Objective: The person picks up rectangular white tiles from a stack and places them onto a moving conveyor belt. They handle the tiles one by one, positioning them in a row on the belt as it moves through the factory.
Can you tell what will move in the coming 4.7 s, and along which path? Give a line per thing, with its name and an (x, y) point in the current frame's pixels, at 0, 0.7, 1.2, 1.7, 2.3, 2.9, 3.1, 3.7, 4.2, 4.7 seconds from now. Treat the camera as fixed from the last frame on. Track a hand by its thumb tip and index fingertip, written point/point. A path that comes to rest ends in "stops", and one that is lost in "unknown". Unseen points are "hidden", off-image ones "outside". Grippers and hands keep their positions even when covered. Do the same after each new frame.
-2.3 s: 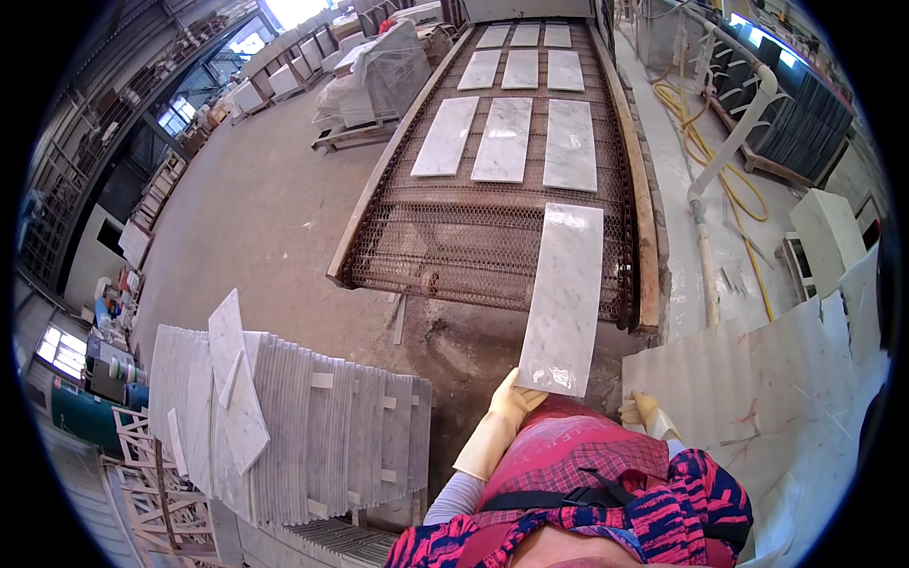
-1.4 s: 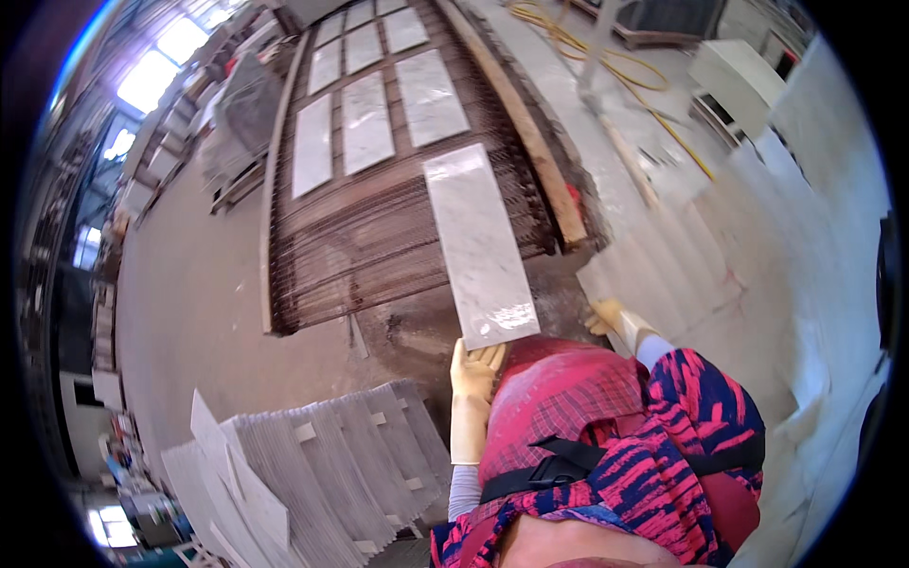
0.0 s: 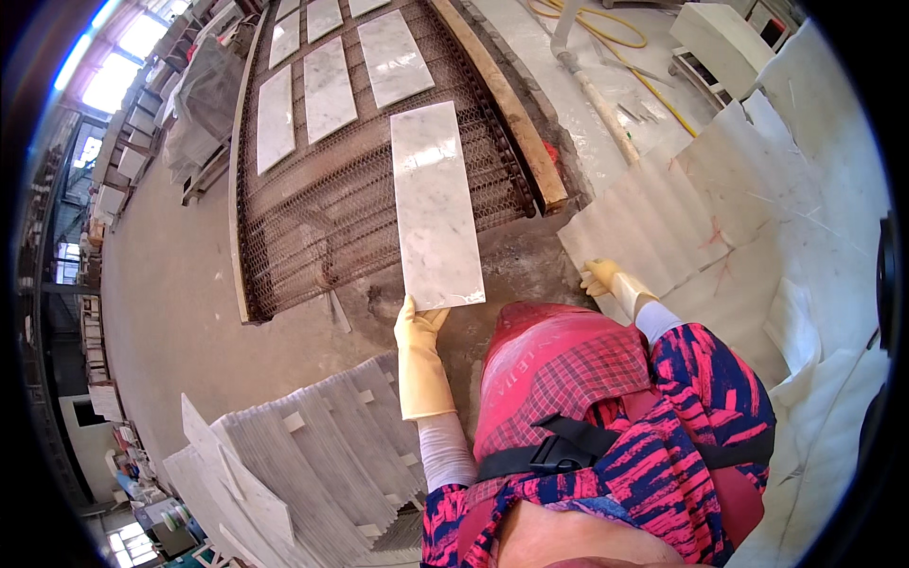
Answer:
left hand: (408, 294)/(420, 286) (414, 297)/(422, 287) (415, 295)/(424, 285) (413, 306)/(423, 295) (412, 344)/(419, 328) (306, 551)/(295, 553) (299, 561)/(291, 566) (294, 545)/(286, 548) (282, 567)/(274, 567) (280, 559)/(277, 562)
right hand: (585, 263)/(581, 270) (586, 257)/(583, 264) (584, 257)/(581, 265) (590, 260)/(586, 269) (571, 250)/(570, 259) (566, 254)/(565, 264) (559, 257)/(559, 267) (549, 273)/(550, 282) (532, 276)/(533, 286) (545, 280)/(544, 290)

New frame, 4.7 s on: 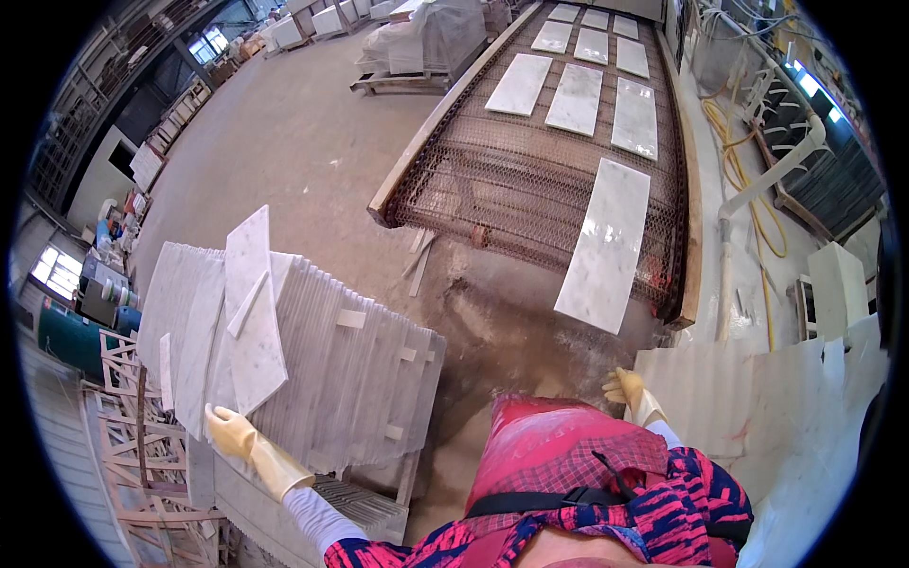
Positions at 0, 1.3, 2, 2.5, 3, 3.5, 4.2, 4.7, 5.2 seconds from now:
right hand: (618, 366)/(609, 373) (635, 366)/(626, 374) (642, 362)/(635, 369) (630, 357)/(624, 366) (623, 359)/(620, 367) (622, 357)/(618, 366) (628, 357)/(622, 368) (627, 352)/(621, 361) (623, 352)/(619, 359)

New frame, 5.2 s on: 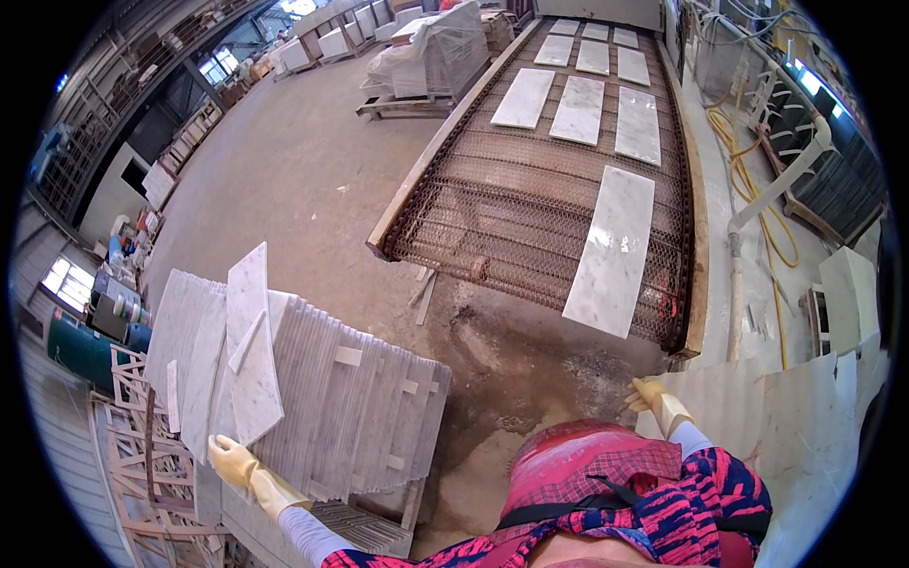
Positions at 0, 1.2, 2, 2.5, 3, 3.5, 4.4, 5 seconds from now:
right hand: (634, 379)/(630, 386) (632, 380)/(626, 388) (633, 383)/(628, 393) (632, 382)/(628, 391) (624, 392)/(619, 402) (617, 395)/(613, 402) (611, 456)/(604, 464) (582, 433)/(578, 439)

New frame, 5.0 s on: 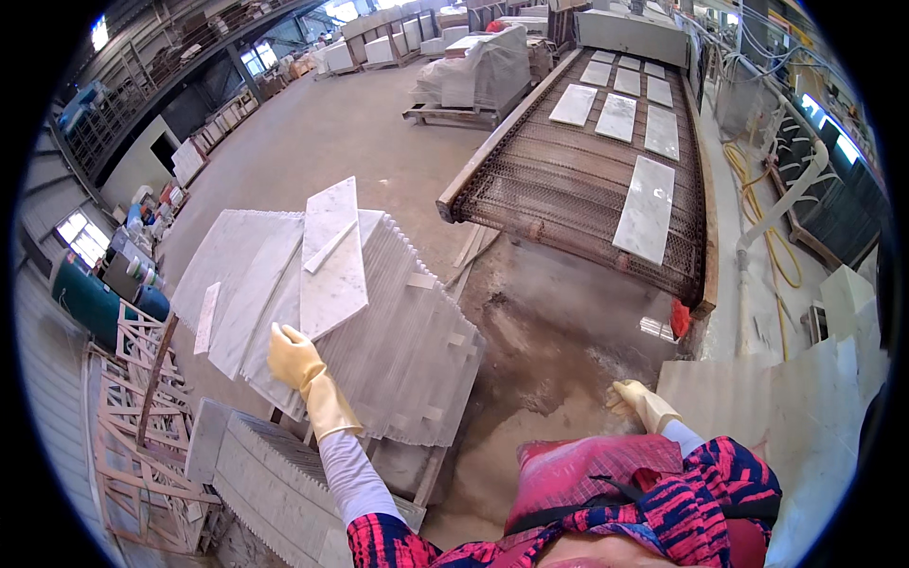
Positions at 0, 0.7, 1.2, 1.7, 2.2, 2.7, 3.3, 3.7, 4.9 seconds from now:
right hand: (616, 383)/(611, 392) (641, 390)/(634, 399) stops

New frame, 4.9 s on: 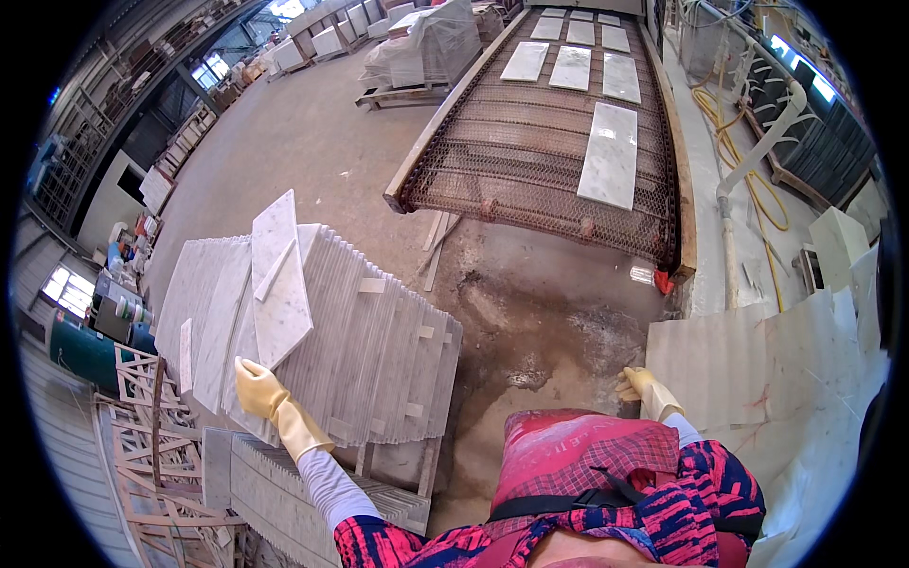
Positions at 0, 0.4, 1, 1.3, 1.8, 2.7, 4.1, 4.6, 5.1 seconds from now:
left hand: (243, 361)/(237, 361) (244, 361)/(237, 361) (244, 362)/(237, 361) (243, 361)/(237, 361) (241, 360)/(236, 360) (334, 414)/(325, 402) outside outside outside
right hand: (626, 368)/(620, 375) (625, 368)/(618, 376) (623, 368)/(618, 376) (623, 367)/(616, 376) (620, 369)/(614, 377) (600, 390)/(596, 399) (450, 478)/(461, 475) (405, 549)/(415, 547) outside

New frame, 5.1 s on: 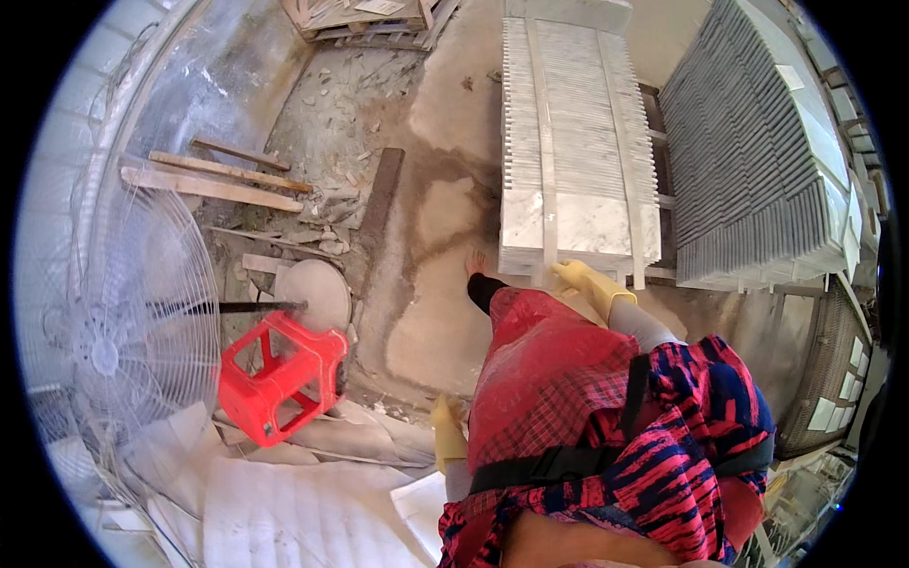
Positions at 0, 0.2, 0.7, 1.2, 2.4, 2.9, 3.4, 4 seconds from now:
left hand: (438, 392)/(442, 392) (420, 367)/(423, 366) (352, 241)/(358, 242) (349, 139)/(353, 143) (499, 19)/(492, 14) (490, 27)/(488, 25) (493, 16)/(489, 16) (488, 27)/(487, 24)
right hand: (551, 264)/(550, 275) (547, 244)/(545, 258) (516, 185)/(513, 198) (524, 137)/(519, 148) (628, 35)/(622, 41) (639, 13)/(623, 14) (647, 39)/(629, 35) (639, 28)/(622, 31)

